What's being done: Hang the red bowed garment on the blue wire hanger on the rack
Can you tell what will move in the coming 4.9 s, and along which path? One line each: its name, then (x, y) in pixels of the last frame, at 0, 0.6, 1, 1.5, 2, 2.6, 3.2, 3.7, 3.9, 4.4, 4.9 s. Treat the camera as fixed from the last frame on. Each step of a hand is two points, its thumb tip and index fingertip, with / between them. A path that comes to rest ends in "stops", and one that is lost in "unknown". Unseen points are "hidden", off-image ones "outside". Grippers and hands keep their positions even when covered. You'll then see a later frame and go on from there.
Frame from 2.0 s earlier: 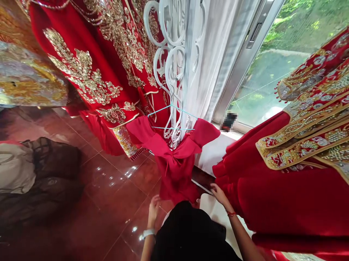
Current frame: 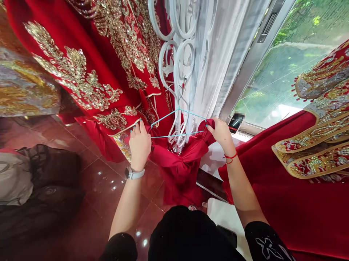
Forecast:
red bowed dress: (181, 165) (180, 159) (183, 171) (182, 180) (183, 184) (184, 179) (183, 176) (183, 176) (179, 175) (183, 170) (182, 171)
left hand: (146, 134)/(141, 121) (134, 131)/(137, 126) (139, 149)/(140, 143) (143, 157)/(148, 151) (144, 159)/(150, 152) (143, 167)/(145, 161) (140, 179)/(145, 179) (139, 161)/(138, 157) (138, 146)/(135, 141) (154, 138)/(155, 129) (156, 178)/(152, 181)
right hand: (209, 126)/(209, 123) (217, 118)/(213, 115) (218, 139)/(213, 136) (216, 152)/(210, 150) (215, 150)/(216, 158) (215, 142)/(215, 136) (203, 135)/(203, 133) (211, 121)/(212, 126) (213, 120)/(215, 124) (206, 127)/(206, 120) (162, 143)/(156, 133)

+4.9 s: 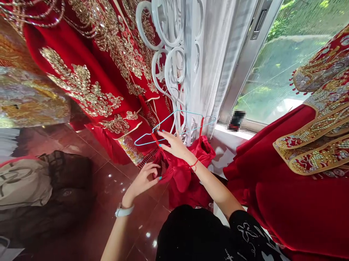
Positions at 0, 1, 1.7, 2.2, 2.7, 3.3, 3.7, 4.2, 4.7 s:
red bowed dress: (184, 170) (182, 171) (184, 167) (190, 166) (190, 165) (182, 165) (179, 163) (184, 159) (186, 159)
left hand: (158, 178)/(154, 181) (156, 143)/(157, 133) (156, 137)/(154, 141) (156, 136)/(155, 139) (158, 136)/(157, 138) (151, 157)/(145, 151) (147, 140)/(145, 134) (159, 136)/(157, 129) (204, 132)/(204, 127)
right hand: (162, 144)/(156, 135) (163, 145)/(158, 146) (211, 154)/(211, 153) (228, 127)/(228, 126) (209, 118)/(209, 118) (155, 140)/(152, 133) (155, 139)/(154, 141) (224, 130)/(227, 124) (221, 134)/(221, 134)

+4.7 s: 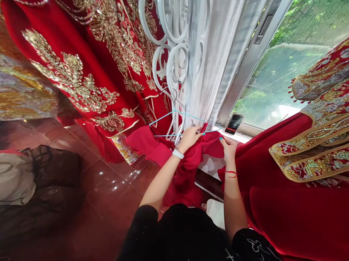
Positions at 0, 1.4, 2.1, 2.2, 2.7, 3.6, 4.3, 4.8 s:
red bowed dress: (183, 161) (182, 159) (176, 163) (177, 164) (177, 159) (179, 179) (183, 172) (178, 174)
left hand: (203, 134)/(202, 129) (196, 137)/(198, 134) (147, 133)/(141, 124) (146, 133)/(141, 125) (131, 130)/(132, 126) (135, 157)/(137, 155) (141, 157)/(134, 153) (134, 148)/(113, 139)
right hand: (219, 137)/(219, 137) (222, 141)/(219, 137) (205, 128)/(200, 123) (205, 127)/(202, 122) (213, 120)/(207, 117) unknown

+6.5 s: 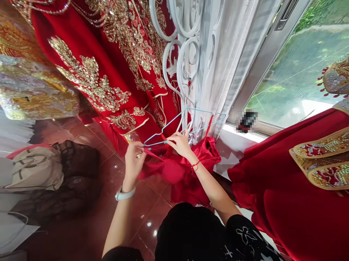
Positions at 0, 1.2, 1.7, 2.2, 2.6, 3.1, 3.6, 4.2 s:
red bowed dress: (185, 170) (188, 167) (192, 166) (197, 160) (193, 165) (188, 166) (184, 163) (187, 162)
left hand: (146, 151)/(142, 149) (164, 135)/(164, 133) (163, 135)/(165, 134) (163, 135)/(166, 136) (163, 136)/(166, 135) (155, 155)/(147, 147) (144, 151)/(142, 154) (158, 136)/(159, 133)
right hand: (166, 141)/(163, 142) (216, 151)/(217, 146) (234, 141)/(232, 144) (236, 116)/(236, 116) (221, 122)/(220, 117) (160, 138)/(158, 129) (159, 136)/(159, 137) (162, 140)/(161, 142)

